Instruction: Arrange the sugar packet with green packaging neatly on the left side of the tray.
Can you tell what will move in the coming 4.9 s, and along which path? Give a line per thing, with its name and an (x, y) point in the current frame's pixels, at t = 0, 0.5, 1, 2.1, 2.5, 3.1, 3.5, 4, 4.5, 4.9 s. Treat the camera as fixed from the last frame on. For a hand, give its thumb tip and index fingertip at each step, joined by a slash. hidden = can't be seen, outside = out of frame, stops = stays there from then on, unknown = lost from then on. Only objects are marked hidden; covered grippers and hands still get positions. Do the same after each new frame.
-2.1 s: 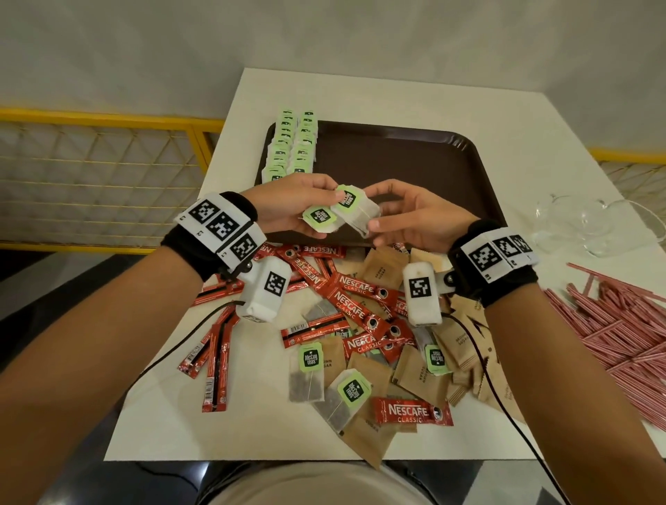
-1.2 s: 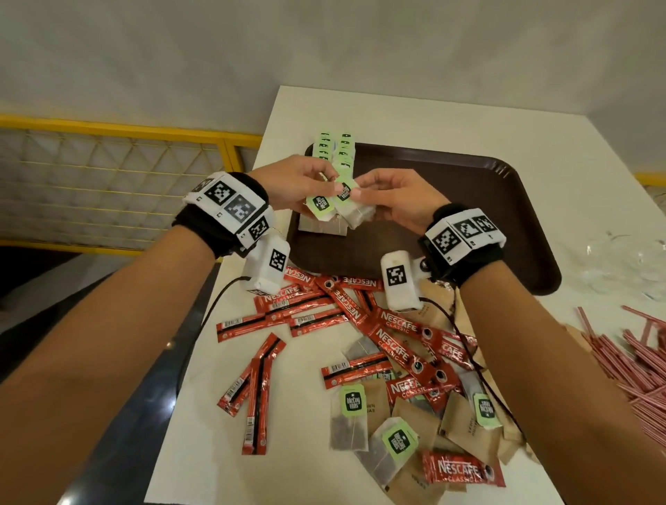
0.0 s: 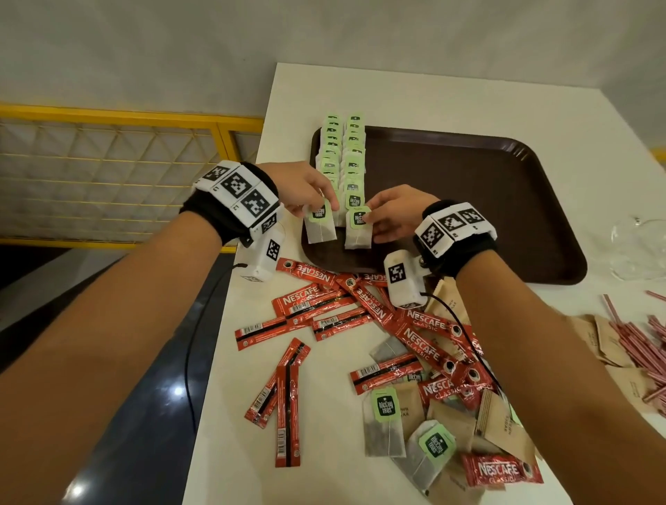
green-label tea bag: (358, 227) (352, 216) stops
green-label tea bag: (384, 422) (384, 422) (384, 422) (384, 422) (384, 422) (384, 422) (384, 422) (382, 408) (335, 326) (327, 276)
green-label tea bag: (389, 351) (389, 351) (389, 351) (389, 351) (389, 351) (389, 351) (389, 350) (389, 349) (389, 348) (389, 292)
left hand: (319, 205)/(338, 208) (329, 202)/(339, 191) (337, 222)/(334, 203) (328, 230)/(326, 208) (324, 230)/(325, 209) (366, 283)/(363, 265) (387, 443)/(402, 397) (380, 417)/(389, 384) (342, 341)/(351, 310) (327, 278)/(336, 261)
right hand: (363, 222)/(363, 212) (356, 211)/(360, 201) (354, 208)/(360, 199) (355, 230)/(360, 225) (357, 238)/(357, 232) (358, 268)/(360, 260) (397, 369)/(378, 344) (397, 358)/(388, 333) (395, 356)/(388, 336) (387, 287)/(386, 276)

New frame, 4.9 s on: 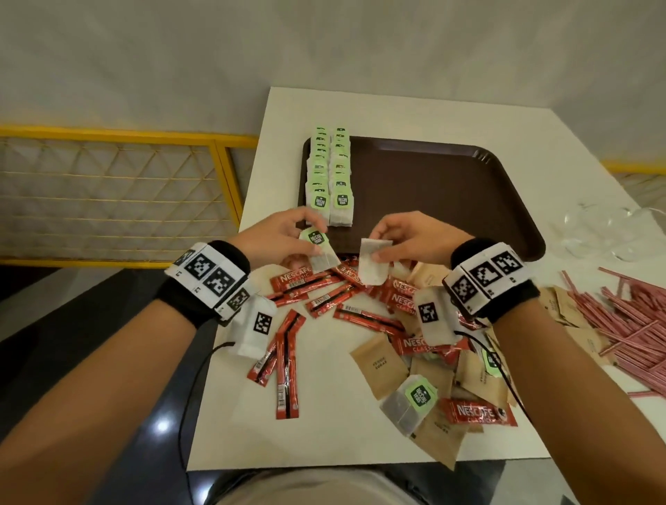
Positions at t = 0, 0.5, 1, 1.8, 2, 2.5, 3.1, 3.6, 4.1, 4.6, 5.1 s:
green-label tea bag: (319, 249) (333, 231) (322, 204) (319, 212) (318, 213) (322, 219) (321, 214) stops
green-label tea bag: (374, 261) (354, 218) (344, 208) (344, 215) (341, 214) (341, 218) (341, 213) (343, 221) stops
green-label tea bag: (410, 404) (410, 404) (410, 404) (410, 404) (410, 404) (410, 404) (410, 404) (410, 404) (410, 404) (407, 388) (366, 334)
left hand: (319, 252)/(327, 236) (340, 210)/(343, 225) (337, 197)/(336, 200) (316, 202)/(318, 190) (314, 203)/(315, 191) (321, 235)/(323, 216) (319, 231)/(321, 211) (348, 234)/(348, 216) (419, 410)/(430, 360) (408, 378)/(411, 365) (371, 350)/(391, 347)
right hand: (372, 258)/(370, 248) (347, 225)/(344, 211) (351, 193)/(350, 183) (348, 212)/(350, 204) (345, 211)/(349, 203) (338, 233)/(351, 210) (339, 228)/(349, 210) (347, 216)/(357, 203) (416, 307)/(409, 300) (421, 330)/(410, 319) (407, 320)/(392, 311)

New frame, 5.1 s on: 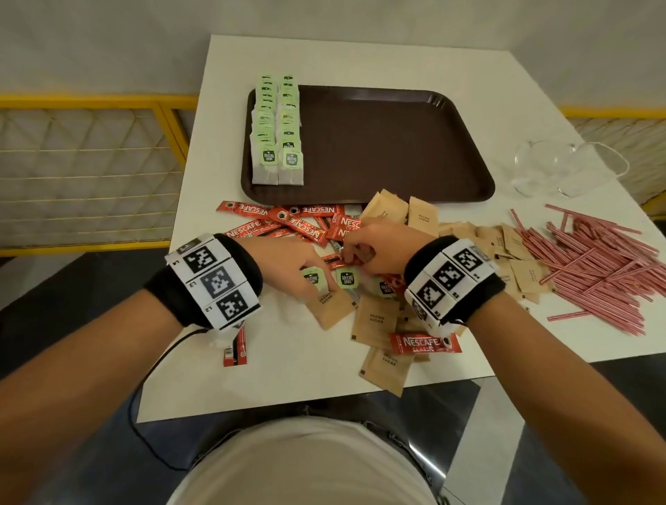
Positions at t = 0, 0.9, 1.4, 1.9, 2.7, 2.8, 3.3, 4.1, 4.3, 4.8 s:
green-label tea bag: (315, 280) (276, 196) (259, 167) (265, 169) (265, 170) (265, 172) (272, 171) (284, 170) stops
green-label tea bag: (350, 278) (338, 249) (290, 170) (293, 175) (288, 170) (290, 171) stops
green-label tea bag: hidden hidden (431, 288) (431, 288) (431, 288) (431, 288) (431, 288) (436, 289) (430, 284) (435, 229)
brown sugar packet: (331, 306) (310, 292) stops
left hand: (320, 294)/(342, 291) (269, 193)/(281, 184) (252, 156)/(261, 145) (266, 159)/(268, 143) (273, 187)/(271, 173) (273, 186)/(271, 173) (303, 183)/(302, 173) (385, 280)/(376, 276) (381, 289)/(389, 272) (391, 289)/(382, 268)
right hand: (357, 265)/(344, 258) (343, 250)/(344, 239) (294, 163)/(293, 158) (289, 169)/(294, 159) (287, 188)/(297, 165) (287, 188)/(298, 165) (307, 164)/(318, 156) (435, 299)/(417, 259) (424, 290)/(418, 258) (431, 228)/(444, 216)

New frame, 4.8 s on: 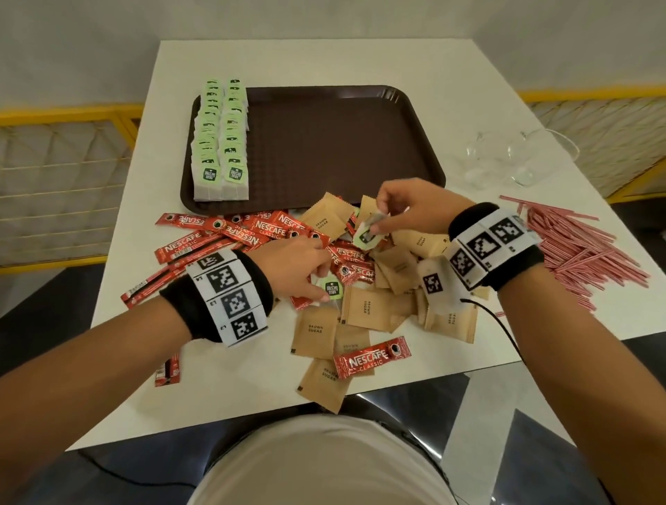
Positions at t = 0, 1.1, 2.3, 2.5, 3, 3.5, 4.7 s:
green-label tea bag: (330, 286) (201, 161) (208, 187) stops
green-label tea bag: (367, 232) (284, 140) (233, 186) stops
green-label tea bag: hidden hidden hidden hidden hidden (340, 217) (330, 237)
left hand: (334, 294)/(327, 272) (188, 152)/(195, 140) (213, 196)/(212, 166) (217, 177)/(219, 152) (296, 250)/(317, 234) (289, 234)/(313, 227) (333, 259)/(341, 222)
right hand: (369, 230)/(379, 218) (290, 142)/(292, 140) (232, 196)/(244, 186) (241, 174)/(252, 171) (364, 234)/(356, 212) (367, 235)/(347, 226) (400, 258)/(395, 211)

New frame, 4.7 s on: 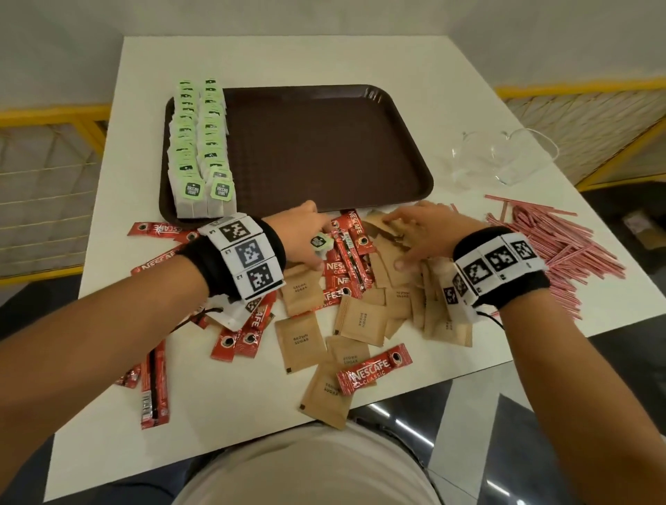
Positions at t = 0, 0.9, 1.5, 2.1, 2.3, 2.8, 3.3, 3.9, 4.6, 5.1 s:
green-label tea bag: (322, 245) (288, 201) (304, 230) (275, 208) (261, 190) (226, 178) (189, 178) (190, 195) stops
green-label tea bag: hidden hidden (400, 253) (396, 252) (398, 255) (328, 251) (325, 257) (219, 193) (219, 191) (214, 197)
left hand: (327, 269)/(331, 229) (316, 217)/(315, 196) (328, 241)/(330, 223) (285, 211)/(289, 193) (270, 189)/(272, 171) (236, 173)/(237, 156) (192, 175)/(194, 157) (186, 188)/(189, 168) (192, 211)/(183, 195) (200, 210)/(200, 170)
right hand: (394, 264)/(385, 215) (411, 214)/(401, 204) (399, 239)/(388, 239) (384, 254)/(374, 234) (389, 254)/(376, 240) (328, 254)/(329, 241) (335, 253)/(311, 211) (210, 174)/(196, 168) (224, 216)/(229, 177) (215, 213)/(226, 180)

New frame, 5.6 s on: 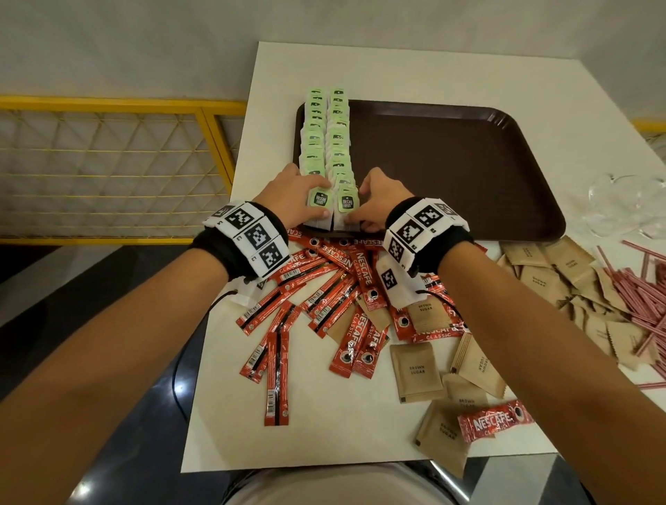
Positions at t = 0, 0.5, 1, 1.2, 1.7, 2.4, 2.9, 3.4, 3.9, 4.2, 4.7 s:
left hand: (330, 210)/(328, 179) (330, 205)/(333, 181) (306, 207)/(305, 188) (303, 208)/(305, 188) (300, 188)/(303, 175) (326, 210)/(316, 167) (326, 202)/(326, 164) (318, 209)/(324, 179) (316, 194)/(305, 152) (316, 206)/(320, 157) (321, 223)/(325, 184)
right hand: (340, 219)/(361, 194) (337, 218)/(361, 198) (318, 206)/(325, 185) (322, 205)/(330, 186) (317, 197)/(318, 177) (344, 217)/(355, 212) (338, 209)/(353, 203) (335, 207)/(350, 196) (339, 193)/(356, 187) (331, 224)/(350, 189) (335, 219)/(352, 187)

